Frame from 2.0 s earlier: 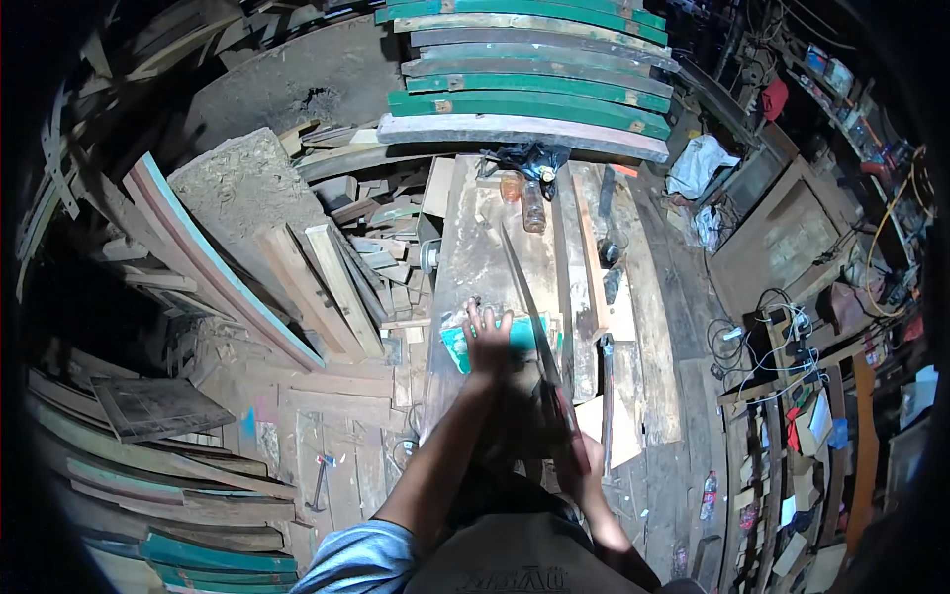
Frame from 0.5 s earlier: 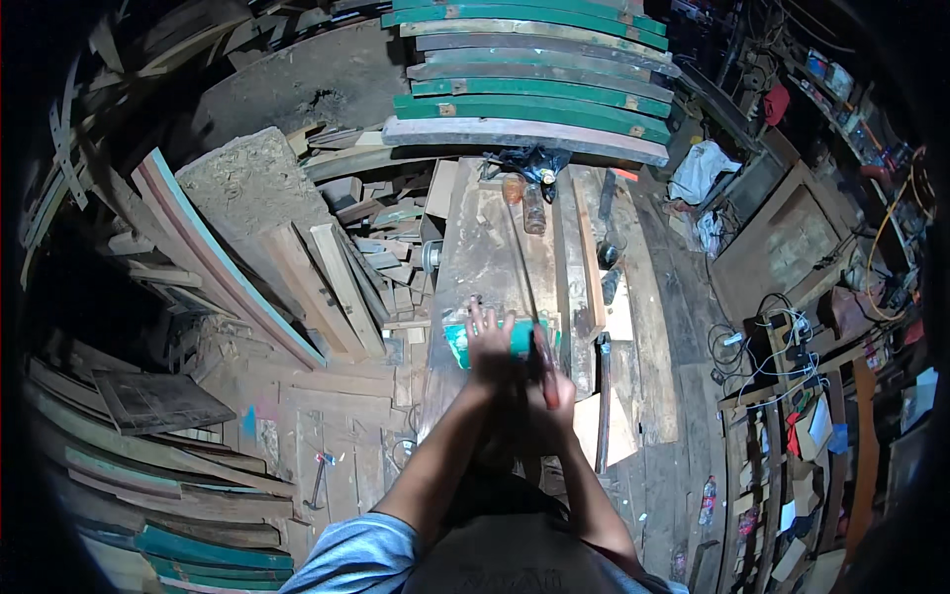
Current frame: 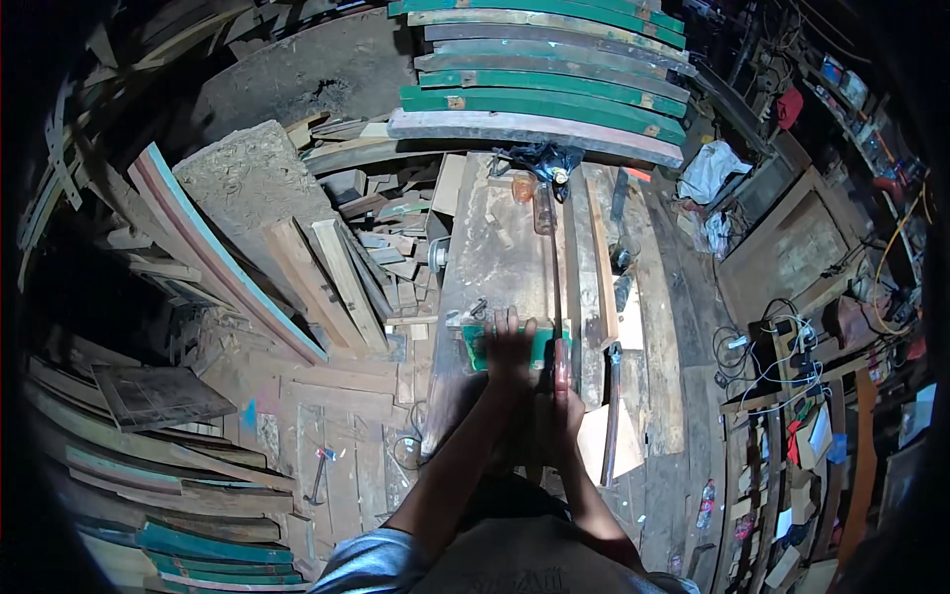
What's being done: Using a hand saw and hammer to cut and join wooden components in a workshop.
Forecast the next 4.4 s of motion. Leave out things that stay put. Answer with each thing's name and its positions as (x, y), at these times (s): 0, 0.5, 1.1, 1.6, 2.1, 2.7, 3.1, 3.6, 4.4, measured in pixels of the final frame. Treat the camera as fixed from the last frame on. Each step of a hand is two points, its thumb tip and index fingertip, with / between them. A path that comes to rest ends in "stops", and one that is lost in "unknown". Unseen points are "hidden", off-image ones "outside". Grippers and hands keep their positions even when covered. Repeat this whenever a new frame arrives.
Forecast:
hand saw with red handle: (558, 315) (563, 347) (565, 376) (559, 357) (549, 341) (558, 371) (563, 360) (552, 336) (565, 371)
left hand: (530, 339)/(530, 321) (522, 331)/(523, 321) (523, 331)/(524, 319) (538, 340)/(527, 322) (538, 368)/(515, 321) (537, 364)/(519, 313) (531, 353)/(517, 319) (518, 336)/(516, 317) (533, 352)/(513, 314)
right hand: (543, 391)/(547, 405) (566, 439)/(570, 446) (562, 475)/(565, 476) (551, 454)/(551, 446) (556, 423)/(563, 436) (564, 463)/(566, 460) (591, 454)/(597, 461) (572, 426)/(574, 430) (588, 465)/(593, 471)

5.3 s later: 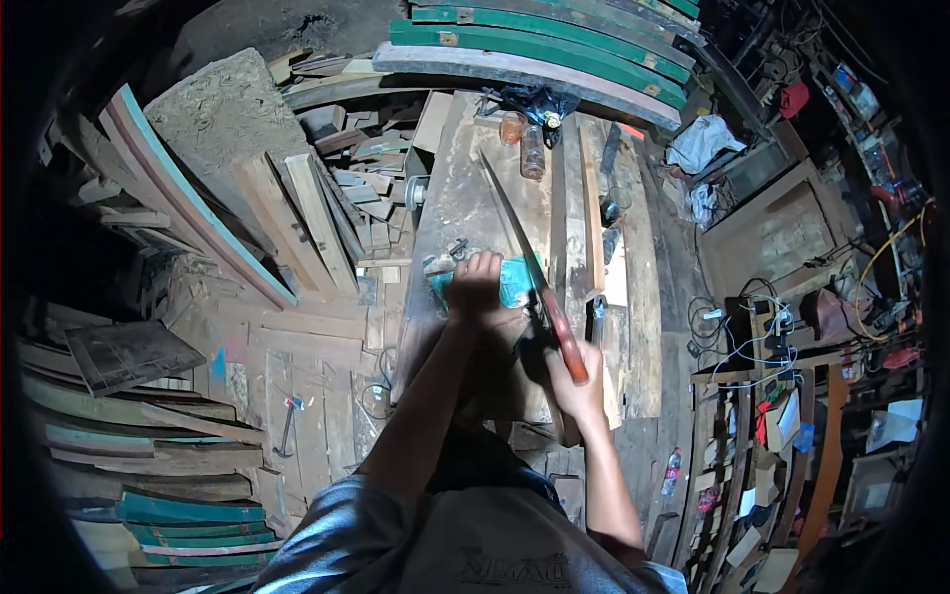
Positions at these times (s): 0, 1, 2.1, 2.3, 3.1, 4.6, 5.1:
hand saw with red handle: (534, 270) (564, 324) (544, 327) (545, 310) (544, 287) (548, 331) (547, 346)
left hand: (515, 311)/(499, 269) (524, 297)/(500, 262) (498, 287)/(496, 269) (508, 321)/(497, 268) (513, 316)/(508, 270) (505, 293)/(505, 278) (512, 299)/(506, 276)
right hand: (553, 352)/(559, 361) (603, 442)/(608, 449) (551, 432)/(556, 432) (556, 407)/(559, 414) (538, 382)/(539, 388) (551, 426)/(552, 430) (544, 450)/(546, 438)

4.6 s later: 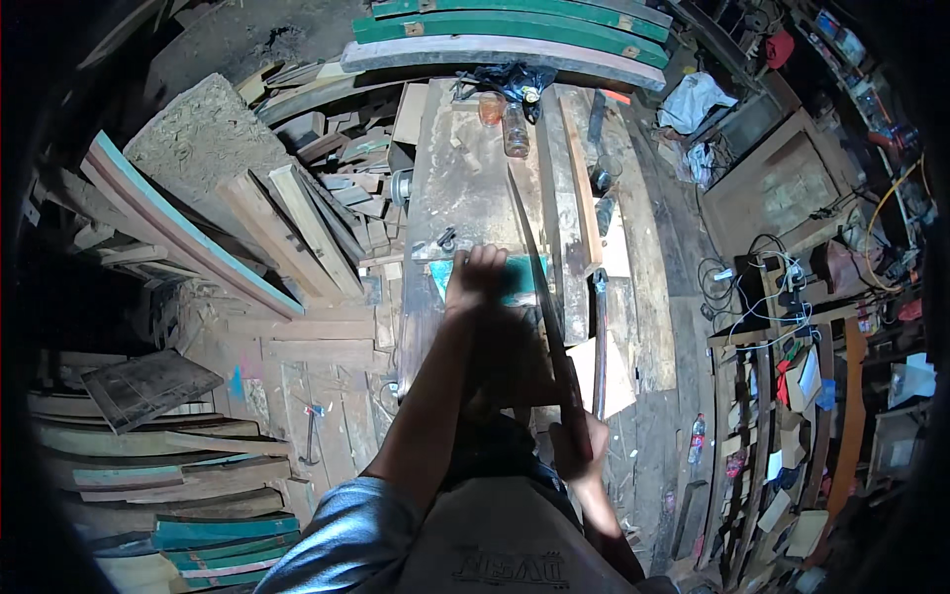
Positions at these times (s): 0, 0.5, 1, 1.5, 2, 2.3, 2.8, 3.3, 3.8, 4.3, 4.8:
hand saw with red handle: (548, 312) (550, 327) (544, 305) (544, 278) (545, 268) (548, 327) (545, 298) (545, 261) (547, 306) (548, 348) (543, 246)
left hand: (504, 278)/(502, 263) (512, 282)/(502, 261) (525, 297)/(503, 260) (527, 304)/(505, 259) (522, 301)/(506, 257) (505, 288)/(500, 259) (517, 294)/(506, 260) (525, 302)/(509, 259) (513, 305)/(499, 257) (518, 311)/(502, 257) (516, 294)/(511, 258)
right hand: (560, 410)/(562, 413) (556, 434)/(558, 421) (548, 408)/(552, 404) (546, 381)/(548, 369) (547, 356)/(548, 371) (552, 447)/(555, 437) (547, 402)/(550, 404) (549, 352)/(551, 363) (556, 418)/(558, 413) (546, 469)/(552, 474) (541, 329)/(546, 338)

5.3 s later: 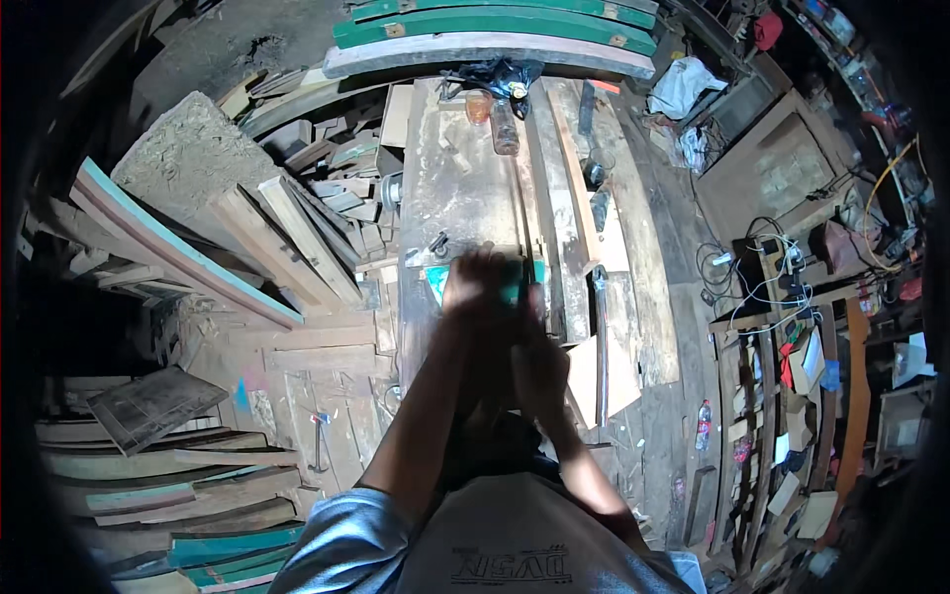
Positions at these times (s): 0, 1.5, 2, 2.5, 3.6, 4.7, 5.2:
hand saw with red handle: (528, 267) (541, 298) (542, 281) (542, 292) (538, 311) (541, 305) (535, 300)
left hand: (516, 302)/(506, 265) (494, 266)/(492, 259) (509, 291)/(499, 263) (523, 296)/(500, 260) (522, 301)/(497, 259) (499, 318)/(492, 254) (497, 313)/(494, 252)
right hand: (519, 348)/(524, 331) (549, 400)/(553, 401) (547, 390)/(549, 381) (545, 395)/(543, 373) (545, 389)/(549, 364) (544, 406)/(547, 404) (530, 409)/(537, 399)

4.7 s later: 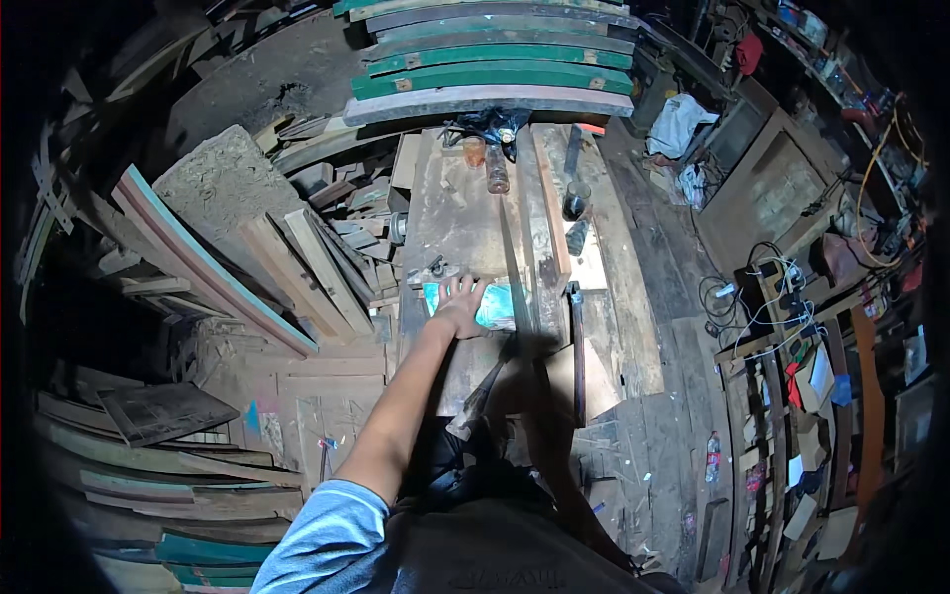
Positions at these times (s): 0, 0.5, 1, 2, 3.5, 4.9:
hand saw with red handle: (521, 315) (517, 312) (514, 304) (569, 326) (580, 260) (624, 291)
green painted wood block: (472, 306) (474, 298) (473, 301) (479, 302) (452, 309) (476, 306)
left hand: (490, 335)/(484, 278) (489, 331)/(486, 276) (473, 332)/(486, 281) (471, 318)/(471, 290) (446, 317)/(413, 305) (458, 327)/(438, 300)
right hand: (524, 408)/(528, 407) (512, 412)/(519, 403) (510, 415)/(517, 404) (520, 466)/(552, 430) (621, 357)/(619, 364) (644, 355)/(650, 356)

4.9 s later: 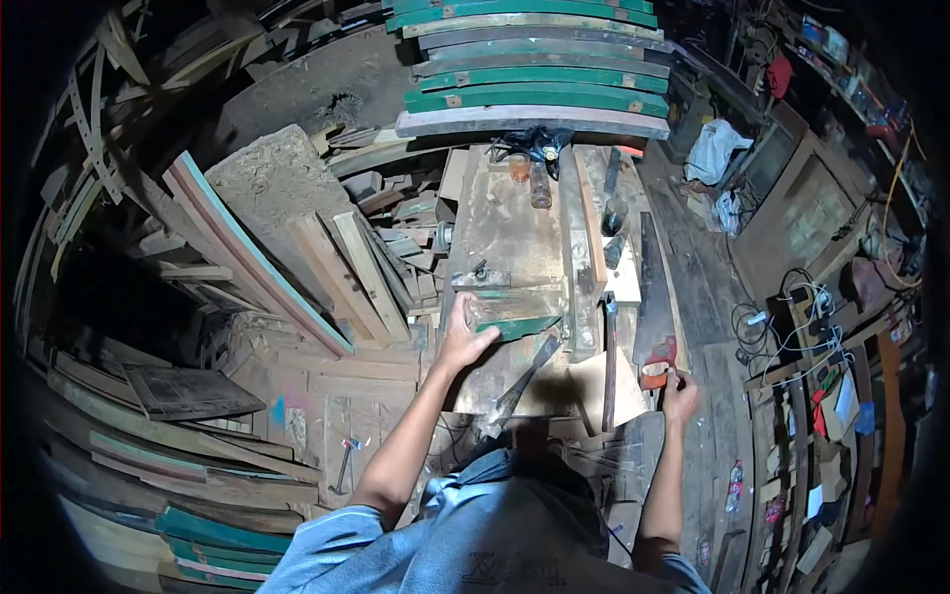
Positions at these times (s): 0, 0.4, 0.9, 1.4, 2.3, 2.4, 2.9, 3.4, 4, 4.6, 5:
green painted wood block: (514, 312) (507, 318) (517, 330) (519, 327) (512, 338) (520, 333) (525, 325) (513, 333) stops
claw hammer with long dark handle: (610, 358) (610, 358) (628, 355) (583, 320) (470, 287) (465, 302) (451, 314) (501, 282) (465, 304) (453, 296) (459, 286)
left hand: (495, 330)/(477, 303) (484, 340)/(479, 314) (498, 362)/(491, 348) (501, 353)/(491, 329) (505, 356)/(491, 333) (506, 357)/(496, 332) (502, 350)/(487, 323) (505, 354)/(492, 334) (504, 351)/(495, 326) (506, 347)/(495, 320) (509, 351)/(497, 330)
right hand: (671, 371)/(677, 373) (619, 349)/(631, 342) (632, 350)/(640, 348) (660, 321)/(619, 327) (448, 288)/(458, 288) (441, 301)/(450, 299) (431, 319)/(443, 319) (523, 254)/(527, 285) (448, 316)/(463, 314) (434, 303)/(448, 305) (437, 295)/(449, 293)

